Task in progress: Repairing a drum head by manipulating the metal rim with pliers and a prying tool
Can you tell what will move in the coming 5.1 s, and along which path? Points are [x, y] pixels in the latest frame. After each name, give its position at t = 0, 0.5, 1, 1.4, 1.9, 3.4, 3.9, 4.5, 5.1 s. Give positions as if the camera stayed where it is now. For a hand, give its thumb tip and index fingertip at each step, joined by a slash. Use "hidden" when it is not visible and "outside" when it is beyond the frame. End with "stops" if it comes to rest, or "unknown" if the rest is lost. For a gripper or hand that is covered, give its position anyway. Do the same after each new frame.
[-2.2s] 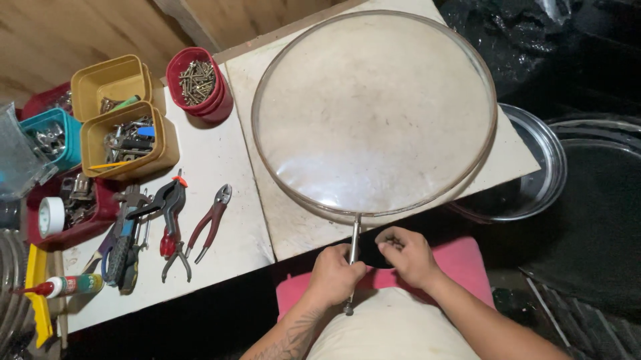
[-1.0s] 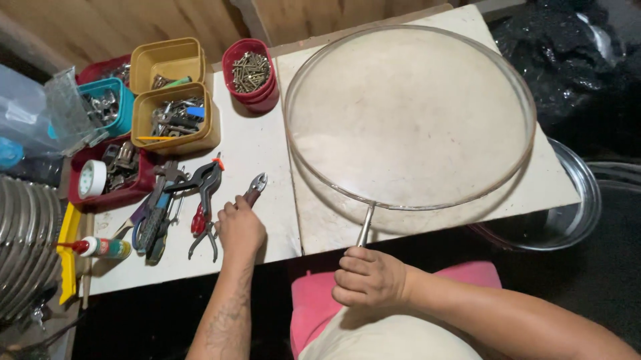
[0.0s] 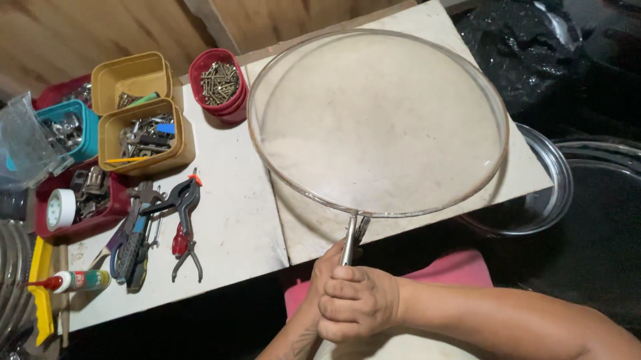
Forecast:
clear drum head with metal rim: [378, 123] [379, 124] [383, 122] [380, 124] [382, 124] [391, 115] stops
silver locking pliers: [349, 250] [349, 251] [350, 249] [348, 251] [349, 249] [359, 239] stops
red-handled cutting pliers: [360, 235] [359, 236] [359, 237] [361, 243] [358, 245] [309, 255] [369, 240] [370, 227] [371, 228]
left hand: [351, 256]/[361, 269] [351, 260]/[356, 268] [351, 268]/[352, 279] [351, 304]/[354, 304] [357, 320]/[361, 303] [306, 290]/[318, 275] [360, 297]/[363, 276] [371, 289]/[370, 273] [370, 289]/[375, 272]
right hand: [327, 325]/[325, 324] [326, 323]/[325, 323] [327, 306]/[323, 314] [324, 310]/[324, 311] [327, 311]/[324, 311] [345, 290]/[343, 289] [345, 300]/[343, 298] stops

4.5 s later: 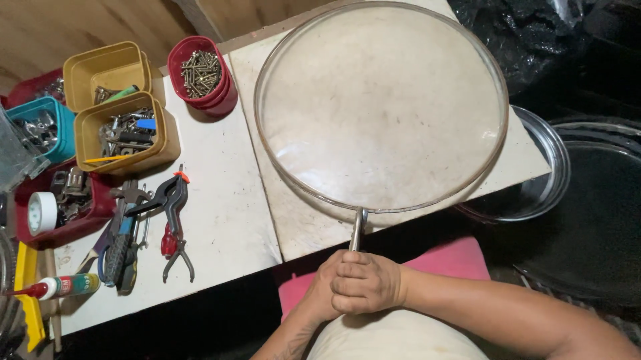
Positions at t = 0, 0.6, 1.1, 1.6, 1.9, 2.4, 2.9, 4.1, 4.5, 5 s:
clear drum head with metal rim: [381, 107] [380, 107] [381, 108] [381, 107] [384, 104] [390, 102] [387, 102] [387, 102] [396, 85] [400, 92]
silver locking pliers: [356, 240] [356, 239] [355, 239] [355, 237] [355, 233] [356, 229] [342, 245] [303, 235] [306, 224] [319, 219]
red-handled cutting pliers: [364, 222] [365, 223] [366, 229] [367, 228] [370, 235] [291, 278] [226, 220] [228, 214] stops
left hand: [367, 284]/[366, 267] [365, 284]/[370, 267] [363, 285]/[371, 267] [365, 283]/[378, 266] [351, 286]/[367, 268] [268, 310]/[288, 298] [233, 246]/[223, 228] [306, 257]/[323, 230] [313, 259]/[292, 211] [324, 256]/[310, 209]
right hand: [340, 303]/[337, 299] [342, 298]/[338, 295] [338, 295]/[335, 295] [339, 293]/[336, 294] [338, 287]/[334, 285] [338, 263]/[315, 277] [324, 285]/[311, 298] [371, 204]/[370, 210] [384, 185]/[394, 193] [384, 194]/[383, 197]

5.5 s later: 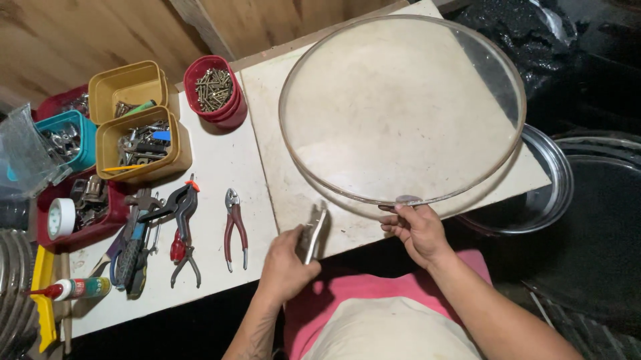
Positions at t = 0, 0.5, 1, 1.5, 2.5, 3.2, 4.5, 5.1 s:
clear drum head with metal rim: [402, 110] [403, 112] [404, 112] [404, 113] [401, 116] [406, 114] [387, 120] [387, 123]
silver locking pliers: [314, 235] [343, 238] [342, 241] [346, 241] [343, 246] [353, 232] [342, 239] [338, 242]
red-handled cutting pliers: [234, 223] [234, 223] [234, 223] [234, 223] [234, 223] [234, 223] [364, 246] [360, 238]
left hand: [314, 266]/[302, 226] [341, 267]/[353, 232] [340, 266]/[351, 229] [343, 265]/[356, 234] [345, 263]/[350, 241] [352, 240]/[354, 238] [316, 271]/[327, 265] [312, 272]/[323, 269]
right hand: [396, 206]/[393, 208] [397, 207]/[395, 207] [395, 208]/[393, 210] [395, 209]/[396, 211] [375, 254]/[383, 251] [325, 291]/[308, 297] [307, 298]/[292, 309] [306, 295]/[294, 309]

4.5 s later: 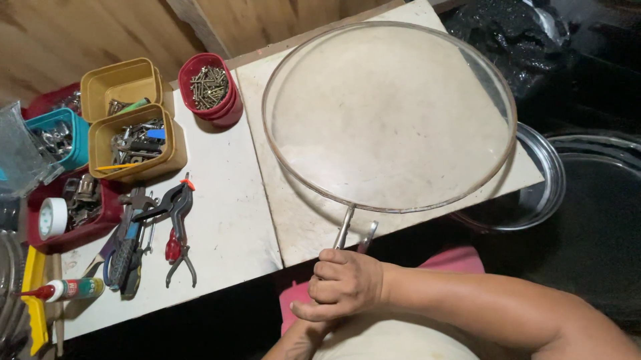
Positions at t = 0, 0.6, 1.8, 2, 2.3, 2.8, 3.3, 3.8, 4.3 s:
red-handled cutting pliers: [366, 243] [361, 235] [364, 233] [364, 233] [364, 234] [365, 230] [367, 230] stops
right hand: [307, 296]/[291, 307] [306, 293]/[294, 307] [301, 285]/[296, 298] [298, 283]/[295, 298] [300, 283]/[298, 298] [304, 283]/[303, 296] [303, 282]/[304, 293] [302, 283]/[303, 292] [308, 288]/[304, 292]

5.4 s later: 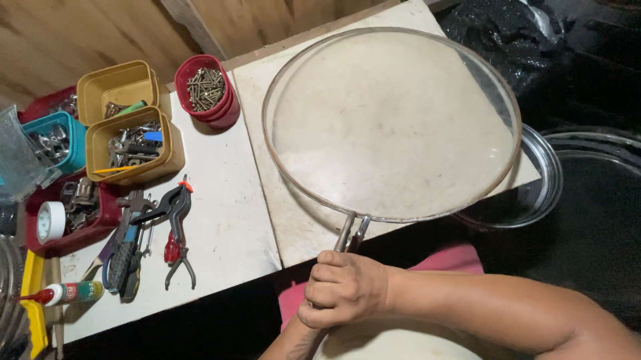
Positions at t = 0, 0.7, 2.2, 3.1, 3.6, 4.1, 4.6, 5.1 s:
clear drum head with metal rim: [392, 124] [394, 123] [379, 113] stops
silver locking pliers: [343, 241] [338, 234] [267, 240] stops
red-handled cutting pliers: [359, 236] [353, 234] [329, 238] [329, 236] [332, 237] [337, 238] [341, 238] [342, 240]
left hand: [314, 269]/[325, 264] [315, 243]/[324, 241] [323, 266]/[331, 263] [323, 268]/[333, 259] [327, 268]/[333, 265] [331, 268]/[336, 267] [335, 268]/[336, 268] [334, 272]/[343, 265]
right hand: [312, 292]/[299, 296] [303, 279]/[281, 279] [386, 222]/[381, 234] [380, 207]/[372, 210] [377, 209]/[370, 209] [376, 210]/[370, 211] [370, 210]/[361, 217] [369, 212]/[362, 219]

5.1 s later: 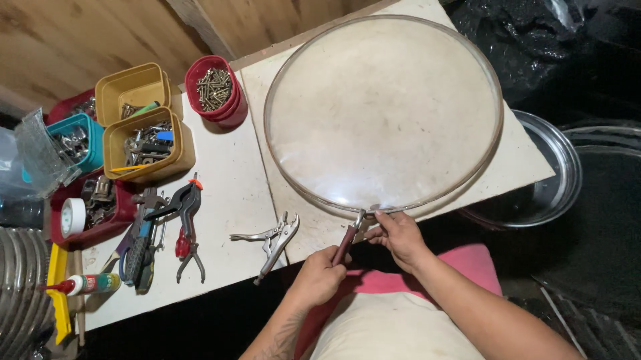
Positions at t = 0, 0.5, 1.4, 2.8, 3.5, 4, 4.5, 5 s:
clear drum head with metal rim: [384, 113] [382, 114] [371, 119] [371, 119] [371, 119] [376, 113] [368, 105] [376, 108]
red-handled cutting pliers: [348, 239] [289, 226] [252, 209] stops
long-nose pliers with red and black handles: hidden hidden hidden [130, 230] [99, 225] [168, 218] [298, 238] [346, 238]
scissors with blue-gray handles: [131, 248] [131, 248] [126, 247] [166, 220] stops
left hand: [339, 270]/[348, 263] [287, 256]/[283, 247] [137, 274]/[130, 271] [128, 242]/[131, 247] [91, 246]/[78, 263] [190, 229]/[177, 209] [303, 258]/[313, 237] [346, 269]/[344, 261]
right hand: [375, 211]/[368, 218] [384, 208]/[380, 215] [404, 227]/[396, 230] [407, 238]/[401, 239] [401, 238]/[395, 238] [449, 186]/[440, 197] [415, 185]/[416, 183] [392, 200]/[398, 201]

